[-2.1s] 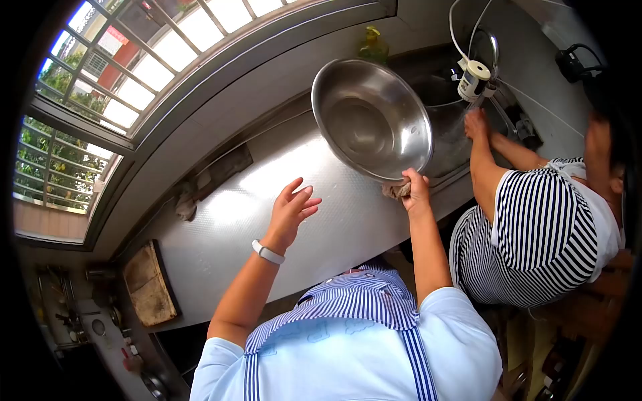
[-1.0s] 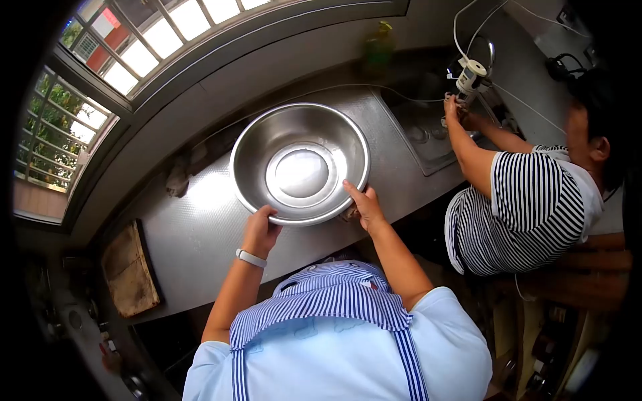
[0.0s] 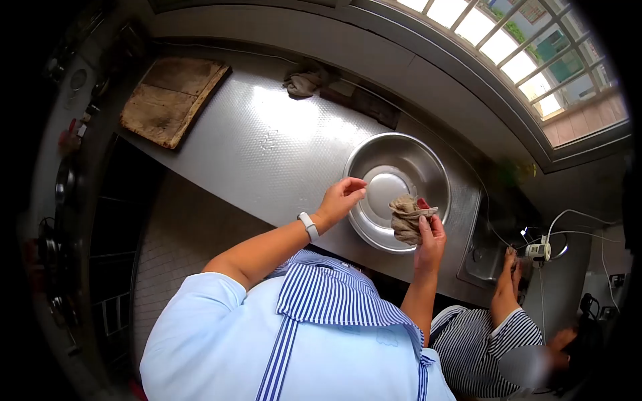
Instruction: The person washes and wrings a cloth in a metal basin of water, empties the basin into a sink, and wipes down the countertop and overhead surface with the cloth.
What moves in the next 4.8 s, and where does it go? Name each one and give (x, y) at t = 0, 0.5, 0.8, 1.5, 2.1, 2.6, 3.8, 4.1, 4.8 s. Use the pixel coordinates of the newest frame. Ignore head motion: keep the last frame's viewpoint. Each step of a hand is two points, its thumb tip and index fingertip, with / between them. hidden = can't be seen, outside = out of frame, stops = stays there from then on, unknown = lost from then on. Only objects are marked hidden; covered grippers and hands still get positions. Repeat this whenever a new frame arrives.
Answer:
beige cloth with red trim: (408, 219) (266, 160) (276, 146) (244, 109) (324, 214) (247, 163) (256, 70) (270, 85) (305, 88)
left hand: (364, 195)/(364, 181) (253, 163)/(237, 152) (285, 162)/(272, 146) (250, 121)/(243, 115) (325, 236)/(324, 223) (250, 178)/(241, 167) (258, 74)/(260, 68) (265, 99)/(268, 93) (301, 95)/(301, 84)
right hand: (424, 218)/(422, 207) (355, 202)/(350, 197) (356, 213)/(354, 209) (327, 236)/(334, 203) (328, 237)/(341, 203) (322, 240)/(338, 209) (299, 218)/(336, 199) stops

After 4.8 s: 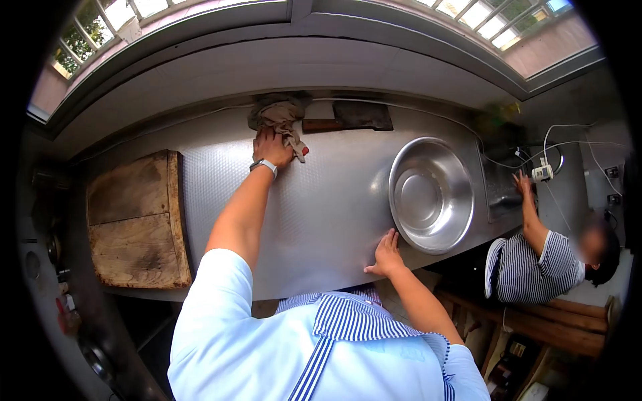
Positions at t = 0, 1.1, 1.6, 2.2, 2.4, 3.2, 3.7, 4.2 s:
beige cloth with red trim: (285, 134) (322, 249) (216, 236) (207, 164) (200, 197) (340, 255) (343, 266) (387, 368)
left hand: (288, 147)/(277, 131) (324, 268)/(321, 252) (223, 242)/(215, 236) (214, 173)/(197, 165) (204, 207)/(189, 200) (329, 274)/(334, 252) (337, 278)/(335, 259) (397, 367)/(393, 364)
right hand: (367, 271)/(388, 235) (367, 273)/(388, 235) (365, 274)/(387, 235) (364, 273)/(387, 233) (364, 273)/(386, 234) (363, 278)/(375, 260) (375, 362)/(371, 362) outside

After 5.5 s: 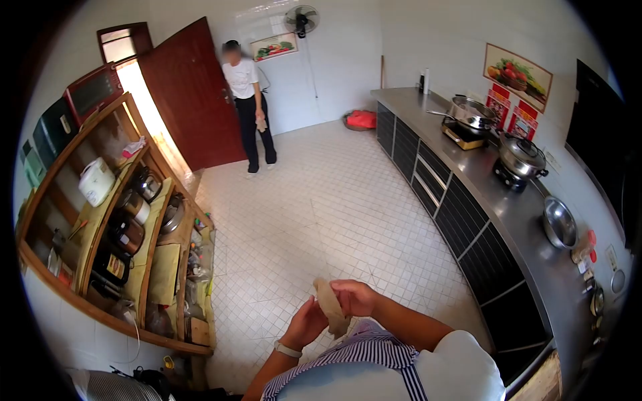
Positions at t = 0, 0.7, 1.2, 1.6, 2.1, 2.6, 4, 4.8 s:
beige cloth with red trim: (330, 306) (302, 293) (321, 286) (325, 287) (325, 284) (452, 332) (351, 288) outside
left hand: (310, 296)/(336, 295) (308, 291)/(306, 277) (293, 269)/(303, 255) (298, 269)/(317, 253) (325, 275)/(323, 264) (293, 361)/(294, 363) outside outside
right hand: (335, 285)/(321, 294) (300, 313)/(295, 318) (329, 303)/(315, 290) (327, 275)/(307, 274) (320, 274)/(314, 278) (451, 319)/(446, 325) (339, 289)/(341, 292) outside

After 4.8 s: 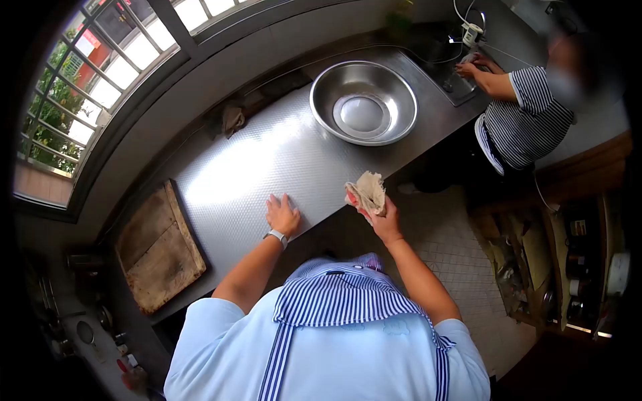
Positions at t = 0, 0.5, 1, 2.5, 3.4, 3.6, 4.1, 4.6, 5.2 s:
large stainless steel basin: (363, 103) (363, 103) (364, 106) (311, 142) (310, 146) (308, 148) (308, 150) (307, 150) (306, 144)
beige cloth with red trim: (367, 192) (320, 176) (415, 143) (383, 59) (422, 93) (385, 79) (357, 57) (384, 51) (366, 79)
left hand: (295, 211)/(284, 195) (304, 181)/(292, 172) (342, 133)/(344, 135) (308, 186)/(310, 190) (306, 188)/(307, 193) (305, 190)/(306, 195) (305, 192)/(306, 195) (305, 191)/(306, 193) (304, 185)/(306, 189)
right hand: (370, 207)/(372, 193) (333, 212)/(314, 195) (413, 150)/(403, 138) (377, 61)/(380, 53) (403, 105)/(404, 90) (370, 95)/(365, 84) (350, 63)/(343, 56) (372, 46)/(373, 42) (376, 98)/(366, 90)

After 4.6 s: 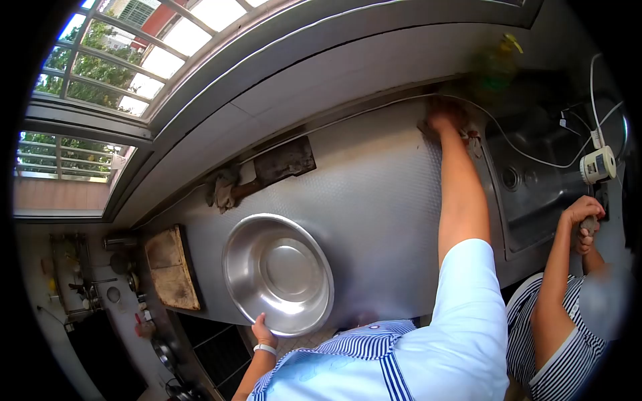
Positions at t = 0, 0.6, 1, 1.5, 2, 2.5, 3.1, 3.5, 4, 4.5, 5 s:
beige cloth with red trim: (449, 122) (379, 205) (388, 280) (366, 294) (397, 137) (323, 73) (370, 76) (342, 87) (221, 105) (290, 114) (187, 163)
left hand: (263, 314)/(266, 313) (264, 309)/(268, 309) (265, 328)/(273, 319) (261, 325)/(243, 313) (258, 289)/(239, 277) (262, 291)/(242, 278) (233, 286)/(243, 287) (232, 287)/(242, 289) (254, 286)/(244, 280) (257, 292)/(235, 277) (254, 294)/(234, 277)
right hand: (431, 111)/(436, 99) (380, 240)/(370, 226) (374, 305)/(368, 291) (371, 286)/(372, 274) (408, 135)/(409, 116) (305, 72)/(311, 59) (372, 72)/(380, 58) (330, 87)/(336, 73) (214, 99)/(221, 85) (288, 107)/(293, 95) (185, 161)/(186, 153)

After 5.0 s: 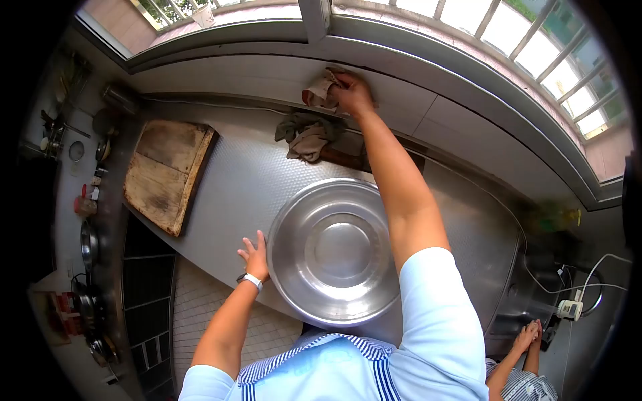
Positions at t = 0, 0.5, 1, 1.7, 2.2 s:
large stainless steel basin: (337, 252) (337, 252) (337, 252) (345, 253) (437, 304)
beige cloth with red trim: (326, 89) (469, 159) (478, 320) (368, 373) (386, 363)
left hand: (272, 263)/(259, 233) (277, 259)/(258, 231) (271, 238)/(256, 226) (291, 273)/(291, 273) (389, 347)/(389, 336)
right hand: (330, 86)/(332, 79) (476, 155)/(480, 149) (502, 331)/(503, 317) (401, 375)/(388, 363) (417, 356)/(414, 352)

